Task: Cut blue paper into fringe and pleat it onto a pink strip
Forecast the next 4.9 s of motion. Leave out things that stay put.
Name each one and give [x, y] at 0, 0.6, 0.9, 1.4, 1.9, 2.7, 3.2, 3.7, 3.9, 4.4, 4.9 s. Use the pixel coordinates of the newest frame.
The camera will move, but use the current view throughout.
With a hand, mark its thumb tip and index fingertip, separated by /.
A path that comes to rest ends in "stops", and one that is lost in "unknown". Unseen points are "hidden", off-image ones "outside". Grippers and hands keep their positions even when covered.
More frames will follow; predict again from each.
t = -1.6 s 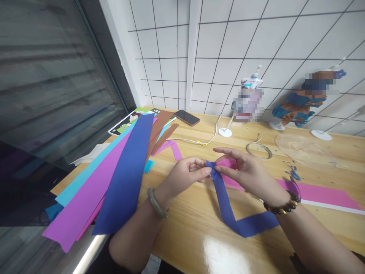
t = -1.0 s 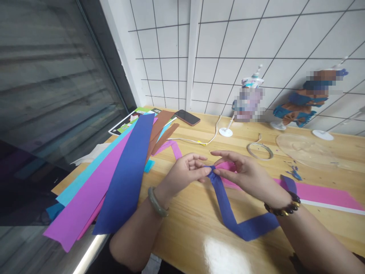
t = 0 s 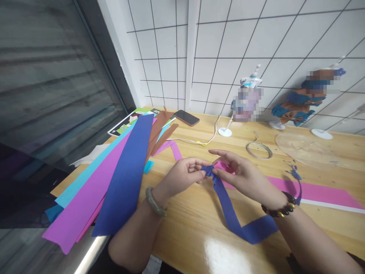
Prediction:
narrow dark blue paper strip: [233, 222] [232, 223] [231, 224] [233, 227] [234, 230] [224, 218] [228, 223] [268, 244] [263, 231] [243, 228] [231, 226]
pink paper strip with white tape edge: [282, 186] [281, 187] [282, 187] [282, 187] [287, 190] [280, 188] [276, 187] [271, 183] [270, 181] [273, 182] [269, 182]
left hand: [209, 173]/[212, 166] [211, 179]/[213, 161] [212, 181]/[213, 163] [214, 186]/[214, 161] [217, 188]/[218, 165] [210, 179]/[207, 182] [209, 184]/[208, 185] [205, 174]/[204, 173] [206, 173]/[205, 169] [206, 176]/[210, 167] [205, 181]/[209, 174]
right hand: [213, 169]/[209, 153] [213, 172]/[208, 153] [213, 172]/[207, 153] [213, 172]/[207, 152] [211, 173]/[205, 153] [219, 200]/[210, 196] [225, 210]/[217, 209] unknown

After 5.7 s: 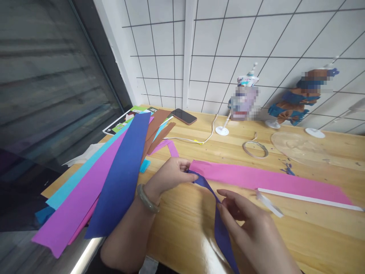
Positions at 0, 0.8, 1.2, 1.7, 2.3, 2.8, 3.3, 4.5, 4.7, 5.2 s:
narrow dark blue paper strip: [221, 228] [221, 243] [216, 244] [220, 249] [219, 247] [216, 251] [216, 248] [222, 243] [222, 243] [220, 241]
left hand: [200, 178]/[205, 173] [201, 176]/[200, 179] [201, 178]/[202, 179] [202, 187]/[205, 187] [200, 187]/[203, 186] [200, 191]/[205, 182] [202, 186]/[207, 177] [203, 191]/[210, 180] stops
right hand: [221, 205]/[216, 195] [208, 196]/[199, 193] [206, 198]/[200, 198] [205, 195]/[201, 195] [205, 197]/[200, 194] [205, 196]/[200, 199] [206, 194]/[198, 192] [206, 191]/[205, 195] stops

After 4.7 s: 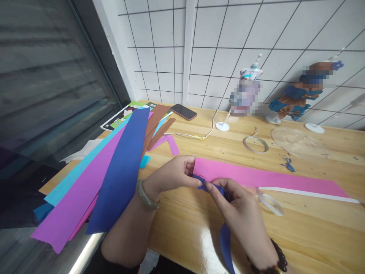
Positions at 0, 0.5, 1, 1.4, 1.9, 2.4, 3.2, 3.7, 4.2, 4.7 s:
narrow dark blue paper strip: [225, 236] [222, 234] [221, 231] [221, 230] [222, 228] [224, 230] [220, 210] [219, 212] [224, 221] [230, 211]
left hand: [205, 186]/[213, 173] [207, 185]/[214, 174] [206, 185]/[214, 173] [207, 186]/[215, 173] [209, 185]/[214, 174] [210, 182]/[215, 172] [211, 174]/[211, 170] [212, 184]/[211, 185] [207, 183]/[208, 185] [205, 183]/[206, 185]
right hand: [209, 186]/[207, 190] [209, 186]/[206, 191] [208, 185]/[205, 189] [209, 184]/[207, 189] [209, 183]/[208, 188] [210, 184]/[212, 197] [211, 183]/[206, 185] [208, 185]/[208, 193] [213, 193]/[209, 196] [217, 208]/[217, 212]

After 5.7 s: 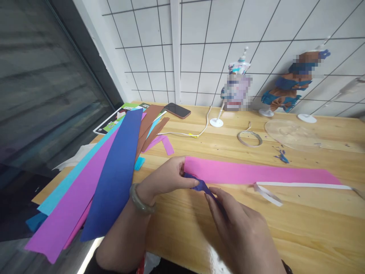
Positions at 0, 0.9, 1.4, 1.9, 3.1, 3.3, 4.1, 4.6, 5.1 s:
narrow dark blue paper strip: [210, 193] [201, 188] [216, 196] [203, 188] [204, 188] [203, 187] [215, 191] [217, 195] [205, 188]
right hand: [213, 201]/[208, 192] [207, 194]/[197, 189] [207, 192]/[198, 187] [208, 188]/[202, 189] [209, 188]/[206, 189] [209, 188]/[206, 189] [208, 190]/[207, 190] [211, 191]/[206, 192] [212, 191]/[202, 188]

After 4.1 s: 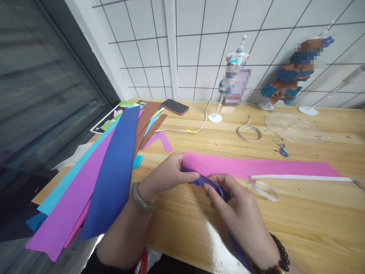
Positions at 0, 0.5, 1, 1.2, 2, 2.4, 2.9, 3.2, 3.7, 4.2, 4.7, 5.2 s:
narrow dark blue paper strip: [213, 187] [215, 191] [203, 184] [216, 190] [216, 213] [216, 215] [214, 192] [216, 192] [199, 185] [201, 188] [202, 187] [200, 190]
left hand: [201, 177]/[203, 169] [202, 179]/[203, 169] [201, 179]/[204, 174] [199, 179]/[204, 175] [202, 171]/[199, 170] [205, 185]/[203, 186] [201, 181]/[199, 184] [201, 182]/[204, 179] [199, 185]/[203, 182] [199, 186]/[207, 182] stops
right hand: [207, 186]/[205, 186] [209, 187]/[204, 188] [210, 187]/[201, 184] [205, 189]/[202, 194] [200, 183]/[200, 183] [200, 185]/[199, 187] [209, 194]/[202, 195] [215, 193]/[216, 196] [208, 195]/[201, 191] [208, 192]/[200, 189] [209, 190]/[202, 188] [205, 193]/[197, 189]

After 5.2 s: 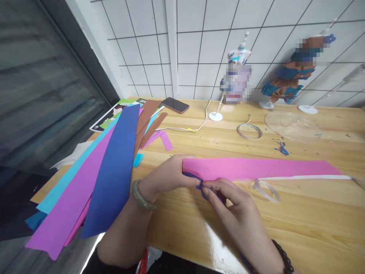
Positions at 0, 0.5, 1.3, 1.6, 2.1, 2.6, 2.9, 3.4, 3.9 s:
narrow dark blue paper strip: [202, 188] [202, 185] [202, 186] [203, 184] [218, 189] [208, 184] [205, 183] [205, 184] [223, 212]
right hand: [207, 191]/[198, 187] [208, 185]/[204, 188] [208, 185]/[206, 188] [207, 184]/[207, 185] [216, 197]/[215, 181] [208, 196]/[202, 189] [211, 198]/[204, 191] [209, 198]/[203, 193] [227, 187]/[220, 194]

